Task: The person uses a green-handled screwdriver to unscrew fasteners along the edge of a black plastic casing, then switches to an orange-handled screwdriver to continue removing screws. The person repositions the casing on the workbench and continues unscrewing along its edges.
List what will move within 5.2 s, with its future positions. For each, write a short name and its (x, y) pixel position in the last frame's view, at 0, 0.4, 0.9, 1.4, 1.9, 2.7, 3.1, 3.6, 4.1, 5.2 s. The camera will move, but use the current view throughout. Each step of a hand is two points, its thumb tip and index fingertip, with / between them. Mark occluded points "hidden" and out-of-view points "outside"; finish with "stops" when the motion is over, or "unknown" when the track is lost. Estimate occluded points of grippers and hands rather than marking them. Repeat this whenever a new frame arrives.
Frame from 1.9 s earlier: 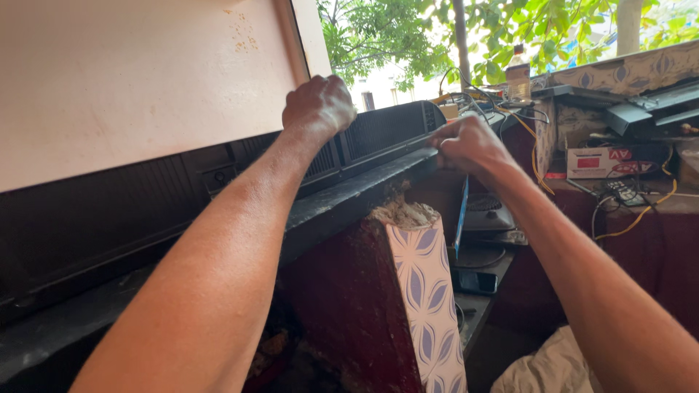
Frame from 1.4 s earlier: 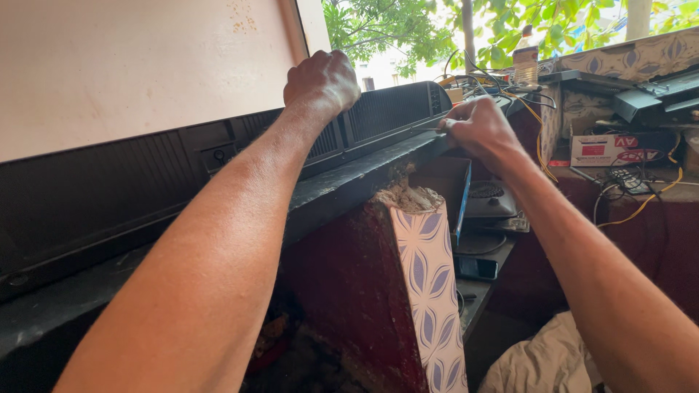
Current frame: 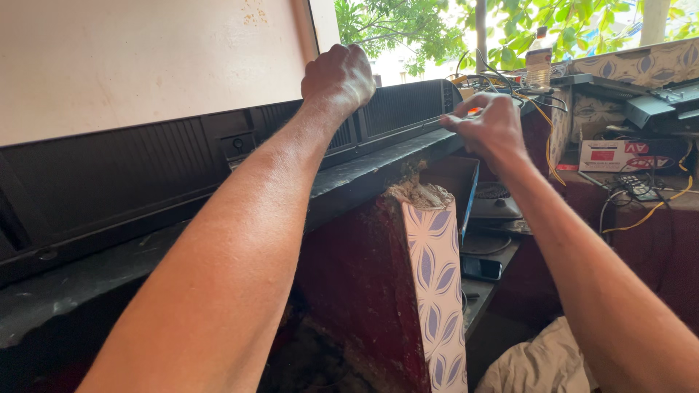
small green-handled screwdriver: (448, 121) (456, 125) (444, 127) (457, 127) (458, 129) (455, 121) (454, 117) (457, 119) (497, 114) (493, 116)
left hand: (374, 78)/(357, 82) (374, 76)/(355, 84) (375, 78)/(357, 82) (359, 63)/(353, 70) (319, 22)/(337, 36) (418, 128)/(419, 117) (426, 120)/(425, 123) (425, 125)/(423, 128) (407, 68)/(399, 65) (397, 78)/(399, 77)
right hand: (445, 117)/(460, 117) (453, 128)/(454, 124) (443, 122)/(458, 116) (457, 116)/(469, 135) (456, 116)/(469, 136) (457, 117)/(465, 122) (456, 121)/(461, 115) (462, 122)/(461, 120) (504, 113)/(500, 112) (498, 112)/(500, 113)

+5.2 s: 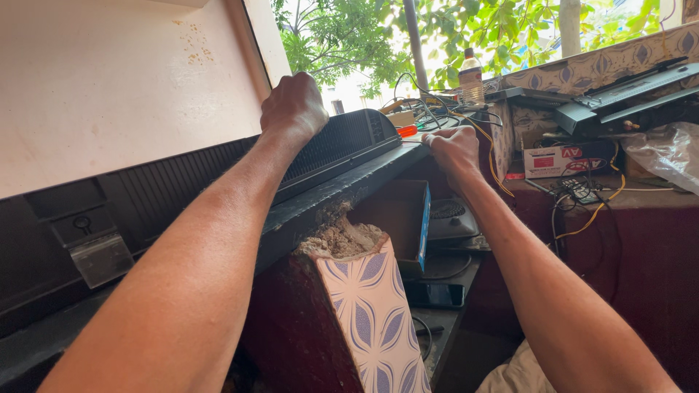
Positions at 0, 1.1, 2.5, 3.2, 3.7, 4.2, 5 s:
left hand: (311, 112)/(313, 110) (330, 106)/(317, 107) (317, 96)/(317, 97) stops

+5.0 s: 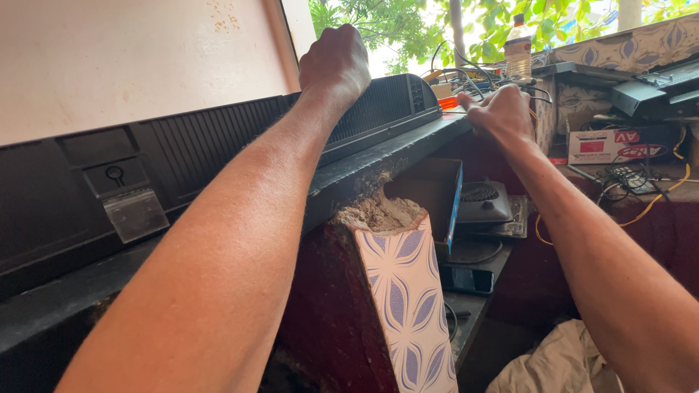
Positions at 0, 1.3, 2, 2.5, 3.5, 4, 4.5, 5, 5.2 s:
small green-handled screwdriver: (463, 112) (460, 110) (465, 112) (461, 117) (464, 114) (465, 111) (453, 343) (427, 348) (386, 212)
left hand: (352, 61)/(352, 62) (352, 58)/(350, 61) (349, 61)/(350, 65) (349, 60)/(349, 64) (351, 66)/(348, 66) (363, 86)/(360, 83) (289, 152)/(294, 158) (306, 145)/(305, 140) (291, 174)/(281, 163)
right hand: (464, 102)/(476, 119) (464, 106)/(465, 104) (462, 102)/(471, 115) (464, 116)/(465, 109) (442, 116)/(446, 106) (447, 111)/(449, 104) (389, 318)/(398, 301) (377, 319)/(382, 304) (352, 210)/(357, 209)

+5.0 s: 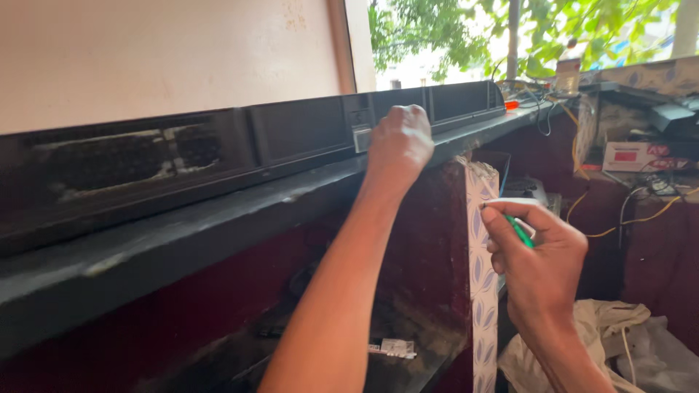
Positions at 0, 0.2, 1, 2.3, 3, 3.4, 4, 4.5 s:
small green-handled screwdriver: (516, 228) (490, 161) (448, 161) (477, 97) (480, 99) (510, 103) (472, 142) (470, 120)
small round tin of screws: hidden hidden (383, 83) (383, 83) (383, 83) (395, 87) (419, 96) (437, 103)
left hand: (419, 123)/(417, 120) (409, 141)/(405, 132) (423, 228)/(426, 234) (359, 150)/(367, 151) (365, 152)/(372, 127) (392, 137)/(391, 126) (447, 154)/(451, 140) (287, 176)/(248, 150)
right hand: (486, 214)/(487, 208) (468, 159)/(470, 159) (441, 169)/(446, 158) (476, 104)/(465, 93) (481, 104)/(470, 94) (505, 104)/(497, 96) (477, 140)/(471, 140) (452, 152)/(395, 132)

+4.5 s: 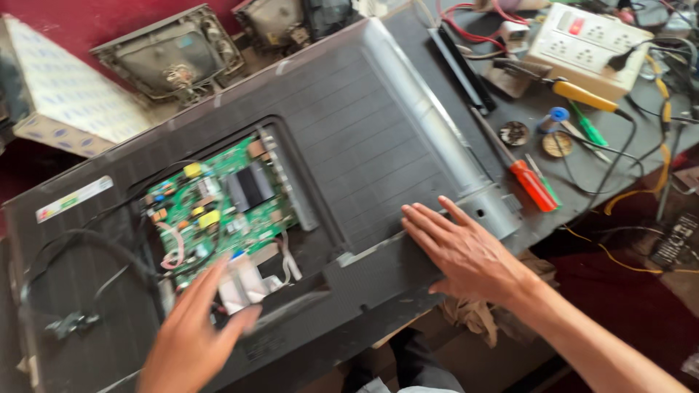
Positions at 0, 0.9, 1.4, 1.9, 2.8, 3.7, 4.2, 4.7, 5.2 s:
black plastic TV casing with exposed circuit board: (224, 218) (209, 231) (206, 225) (181, 228) (168, 238) (92, 271) (93, 269) (61, 282) (29, 301)
left hand: (246, 321)/(217, 270) outside/(109, 360) outside/(114, 353) outside/(114, 346) outside/(60, 363) outside/(66, 366) outside/(44, 365) outside outside
right hand: (431, 294)/(401, 218) (428, 292)/(403, 229) (443, 285)/(405, 216) (364, 302)/(344, 235) outside/(123, 347) outside/(81, 364) outside/(53, 364) outside/(52, 362) outside/(64, 366)

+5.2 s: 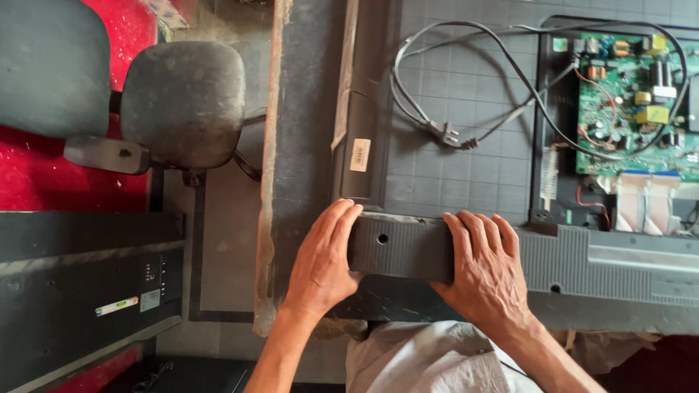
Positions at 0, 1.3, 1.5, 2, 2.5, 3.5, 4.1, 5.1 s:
long orange-handled screwdriver: outside outside outside outside outside outside (532, 271) (539, 238)
black plastic TV casing with exposed circuit board: (644, 131) (666, 123) stops
left hand: (358, 260)/(356, 207) (441, 218)/(448, 197) (461, 220)/(467, 194) (461, 214)/(460, 183) (476, 204)/(475, 171) (415, 267)/(386, 209) (453, 258)/(457, 198) (458, 260)/(471, 204)
right hand: (428, 275)/(451, 212) outside outside outside outside outside (681, 317)/(596, 280) (577, 250)/(627, 224)

